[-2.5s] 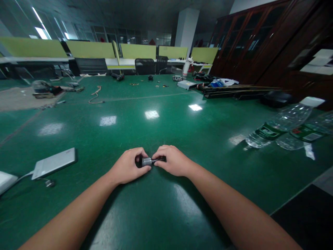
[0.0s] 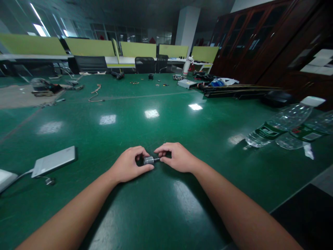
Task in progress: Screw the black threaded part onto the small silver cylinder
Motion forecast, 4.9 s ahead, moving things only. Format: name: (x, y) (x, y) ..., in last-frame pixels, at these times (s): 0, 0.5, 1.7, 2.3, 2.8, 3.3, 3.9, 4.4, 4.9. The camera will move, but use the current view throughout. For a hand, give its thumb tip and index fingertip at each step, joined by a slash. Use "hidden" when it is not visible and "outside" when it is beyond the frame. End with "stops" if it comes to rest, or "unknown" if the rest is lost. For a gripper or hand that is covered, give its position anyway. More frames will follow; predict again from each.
black threaded part: (160, 159) (160, 160) (162, 160) (170, 158) (168, 158) (160, 161) (160, 162) (161, 161) (168, 160)
right hand: (161, 159)/(153, 155) (161, 164)/(154, 161) (163, 163)/(159, 161) (169, 160)/(164, 159) (169, 160)/(163, 158) (162, 161)/(155, 156) (160, 165)/(156, 163) (161, 165)/(158, 163) (166, 164)/(163, 162)

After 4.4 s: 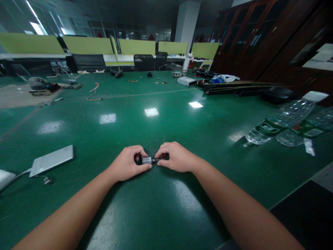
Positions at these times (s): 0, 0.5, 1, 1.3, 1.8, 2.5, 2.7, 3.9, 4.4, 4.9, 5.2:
black threaded part: (159, 159) (165, 158) (171, 155) (167, 157) (156, 158) (157, 160) (157, 159) (161, 159) (170, 155) (155, 162) (154, 162)
right hand: (159, 163)/(155, 161) (164, 162)/(160, 160) (170, 160)/(166, 158) (165, 162)/(161, 159) (159, 160)/(152, 155) (154, 165)/(152, 163) (155, 164)/(152, 162) (160, 163)/(158, 161) (170, 160)/(167, 158) (158, 163)/(150, 157) (157, 163)/(150, 158)

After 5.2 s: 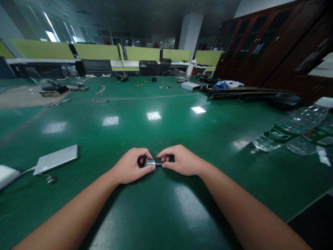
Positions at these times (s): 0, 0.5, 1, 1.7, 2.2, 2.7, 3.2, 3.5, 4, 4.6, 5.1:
black threaded part: (160, 164) (161, 162) (162, 162) (164, 162) (170, 161) (176, 159) (162, 161) (161, 161) (162, 162) (163, 163) (169, 162)
right hand: (164, 165)/(156, 160) (163, 166)/(158, 162) (161, 166)/(157, 163) (165, 166)/(161, 163) (170, 165)/(166, 162) (177, 164)/(173, 161) (166, 164)/(158, 159) (164, 165)/(158, 159) (163, 166)/(158, 163) (164, 167)/(160, 164) (168, 167)/(165, 165)

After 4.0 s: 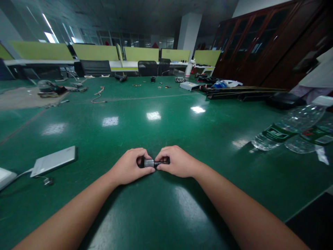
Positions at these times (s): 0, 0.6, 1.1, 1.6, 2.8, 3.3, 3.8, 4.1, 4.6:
black threaded part: (160, 163) (161, 163) (166, 163) (174, 160) (160, 162) (160, 162) (161, 163) (164, 163) (168, 163)
right hand: (160, 167)/(156, 164) (162, 168)/(158, 165) (166, 168)/(163, 166) (175, 164)/(171, 162) (161, 167)/(155, 162) (159, 166)/(156, 164) (161, 167)/(159, 165) (165, 169)/(160, 165) (169, 167)/(164, 165)

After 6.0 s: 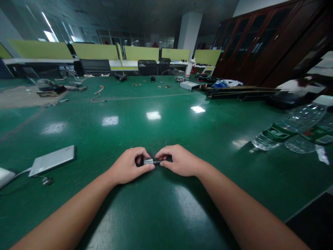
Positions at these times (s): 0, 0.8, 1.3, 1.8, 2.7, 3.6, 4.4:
black threaded part: (158, 162) (160, 163) (160, 163) (162, 163) (173, 159) (158, 164) (160, 163)
right hand: (162, 163)/(154, 160) (159, 167)/(156, 165) (160, 167)/(157, 165) (162, 167)/(159, 164) (173, 165)/(169, 162) (163, 166)/(155, 161) (159, 167)/(157, 165)

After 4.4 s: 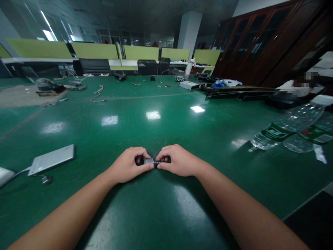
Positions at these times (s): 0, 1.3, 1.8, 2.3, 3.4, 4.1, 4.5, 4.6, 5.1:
black threaded part: (159, 162) (170, 162) (169, 162) (157, 162) (156, 159) (157, 161) (158, 161) (159, 161) (164, 161)
right hand: (159, 167)/(156, 164) (171, 166)/(168, 164) (169, 167)/(165, 164) (163, 165)/(151, 159) (157, 162)/(154, 161) (156, 165)/(154, 164) (158, 166)/(156, 164) (159, 166)/(157, 163) (164, 165)/(162, 163)

